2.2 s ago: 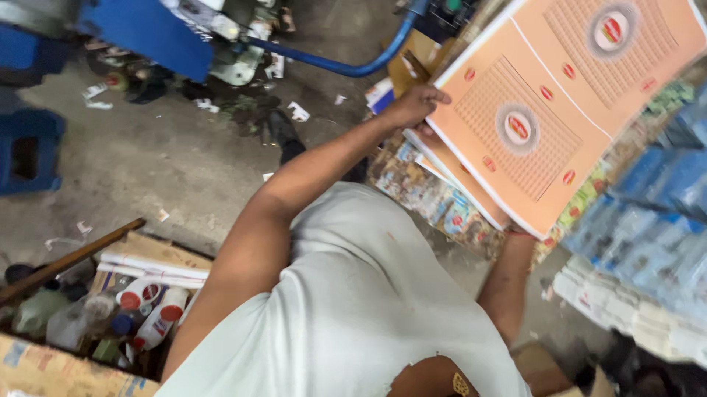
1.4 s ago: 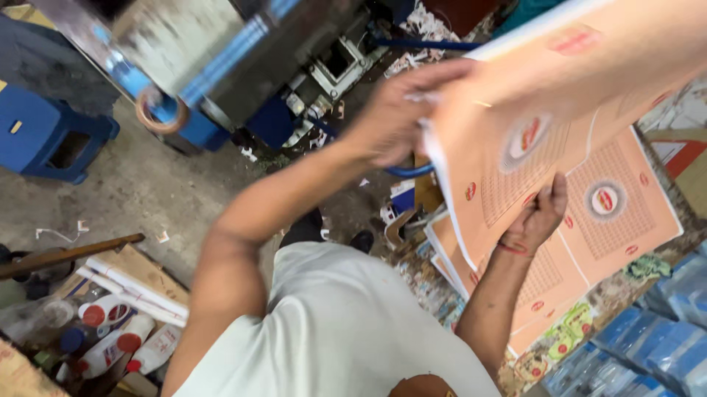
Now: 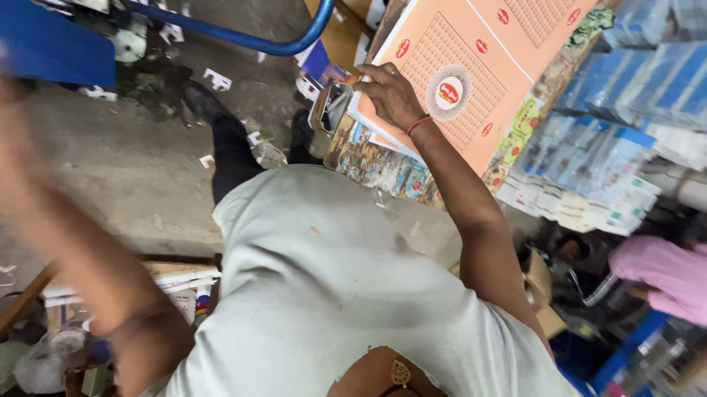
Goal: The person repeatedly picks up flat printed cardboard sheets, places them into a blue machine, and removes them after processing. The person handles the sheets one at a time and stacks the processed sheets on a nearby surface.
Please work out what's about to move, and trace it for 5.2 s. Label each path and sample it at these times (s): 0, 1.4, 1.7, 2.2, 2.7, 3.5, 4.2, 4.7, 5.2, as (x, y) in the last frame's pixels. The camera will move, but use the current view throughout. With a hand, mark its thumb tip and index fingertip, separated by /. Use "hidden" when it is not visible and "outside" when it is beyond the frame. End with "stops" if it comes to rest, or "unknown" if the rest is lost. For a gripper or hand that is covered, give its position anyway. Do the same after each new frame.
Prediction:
orange printed cardboard sheet: (488, 39) outside outside hidden hidden hidden hidden hidden hidden
orange printed cardboard sheet: hidden (484, 1) (484, 1) (484, 1) (484, 1) outside outside hidden hidden
left hand: (36, 109)/outside (146, 34)/outside outside unknown
right hand: (366, 90)/(353, 86) outside outside (400, 57)/(401, 29) (389, 82)/(375, 76) (520, 85)/(541, 59) outside (388, 17)/outside (402, 61)/(386, 55)

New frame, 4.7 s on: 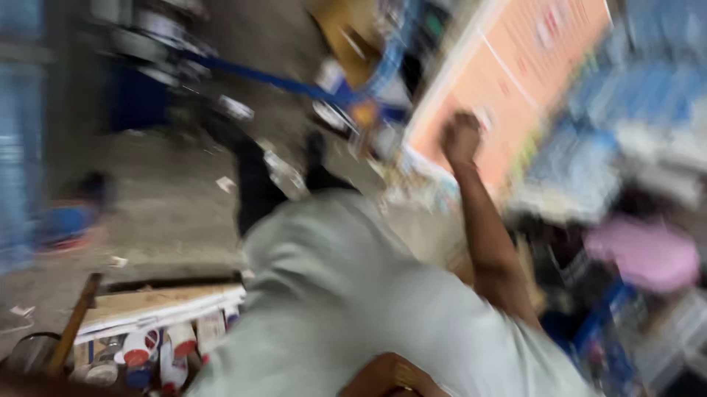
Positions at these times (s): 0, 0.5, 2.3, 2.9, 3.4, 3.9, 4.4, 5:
orange printed cardboard sheet: hidden hidden (544, 89) (544, 89) (567, 96) (552, 72) (552, 72) (552, 78)
right hand: (448, 116)/(454, 101) (456, 148)/(447, 145) (460, 92)/(452, 81) (459, 140)/(447, 133) (486, 160)/(485, 145) (492, 160)/(494, 160) (452, 130)/(444, 125) (456, 126)/(450, 117)

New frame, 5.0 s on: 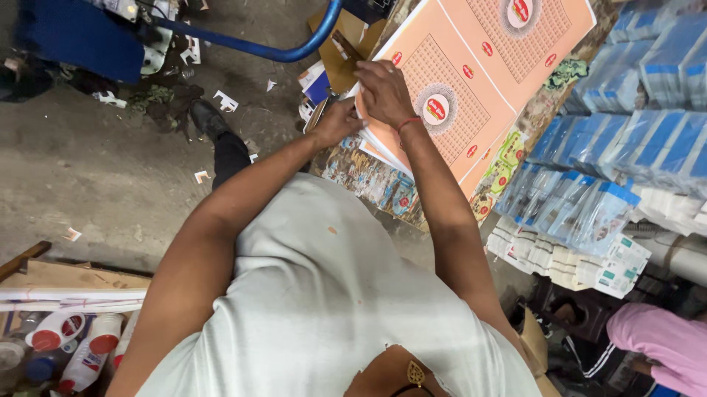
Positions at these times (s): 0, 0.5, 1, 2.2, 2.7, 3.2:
orange printed cardboard sheet: (477, 61) (490, 54) (486, 42) outside hidden hidden
orange printed cardboard sheet: hidden hidden (444, 43) (444, 43) (444, 43) (533, 30)
left hand: (365, 123)/(365, 107) (369, 114)/(368, 104) (458, 48)/(470, 51) unknown
right hand: (367, 87)/(359, 76) (381, 93)/(369, 74) (482, 120)/(498, 106) (375, 50)/(378, 44) (369, 80)/(358, 71) (401, 90)/(393, 76)

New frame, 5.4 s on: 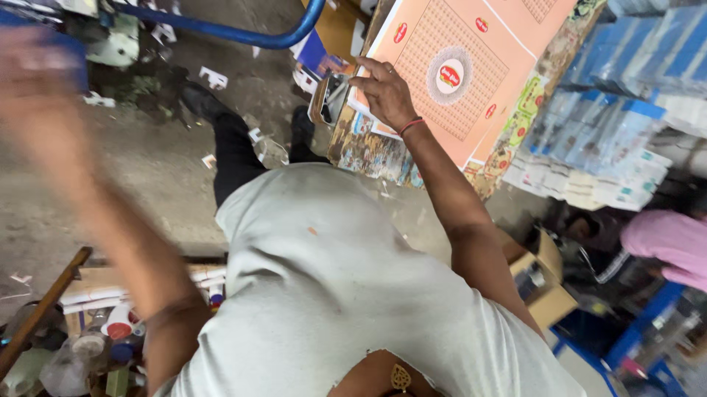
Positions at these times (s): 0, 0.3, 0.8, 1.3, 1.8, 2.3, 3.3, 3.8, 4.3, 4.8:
orange printed cardboard sheet: (488, 22) (488, 10) (460, 9) (458, 3) outside (492, 2) outside outside hidden hidden
left hand: (58, 72)/(40, 51) (352, 93)/(339, 57) (346, 104)/(349, 78) (350, 105)/(351, 81) (346, 101)/(345, 74) (377, 62)/(370, 38) outside outside unknown
right hand: (366, 91)/(352, 86) (360, 85)/(352, 73) (365, 102)/(368, 90) (365, 104)/(368, 95) (384, 99)/(379, 83) (424, 121)/(413, 121) outside outside (365, 37)/(360, 18) (366, 80)/(352, 71)

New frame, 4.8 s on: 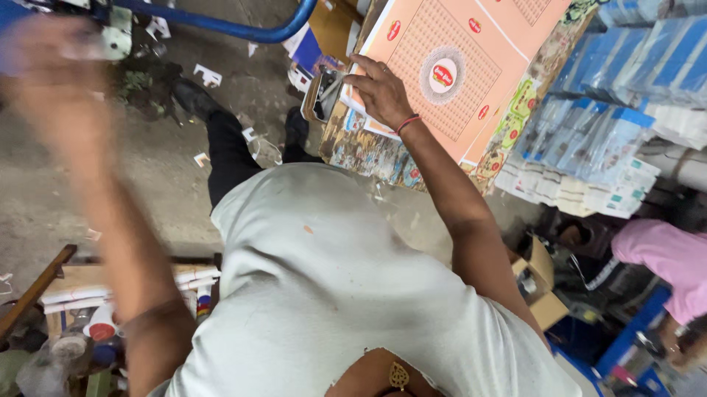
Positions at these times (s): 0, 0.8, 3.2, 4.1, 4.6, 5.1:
orange printed cardboard sheet: (483, 22) (458, 65) hidden hidden hidden hidden
left hand: (91, 100)/(51, 68) (413, 44)/(429, 34) (390, 63)/(382, 68) outside unknown
right hand: (359, 88)/(346, 80) (466, 83)/(471, 60) (421, 66)/(424, 43) outside (402, 24)/outside (360, 21)/(342, 6)

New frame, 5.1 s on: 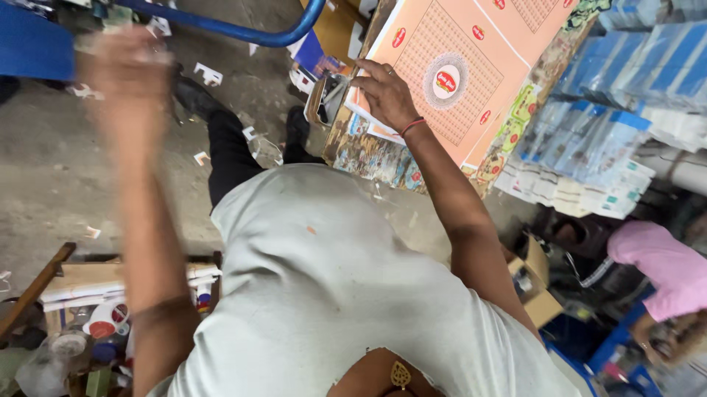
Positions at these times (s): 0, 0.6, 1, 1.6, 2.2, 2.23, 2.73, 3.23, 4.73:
orange printed cardboard sheet: (486, 24) (486, 24) (486, 24) (486, 24) (474, 28) (474, 29) (512, 16) outside hidden
left hand: (137, 70)/(125, 42) (227, 141)/(228, 132) (295, 166)/(299, 155) (305, 154)/(307, 141) (353, 113)/(355, 102) (353, 114)/(355, 102) (380, 90)/(378, 63) (323, 31)/outside unknown
right hand: (367, 93)/(354, 84) (421, 136)/(428, 142) (353, 80)/(351, 74) (353, 85)/(344, 78) (360, 78)/(344, 65) (360, 79)/(344, 66) (460, 112)/(461, 96) (472, 62)/(479, 35) (357, 69)/(340, 60)

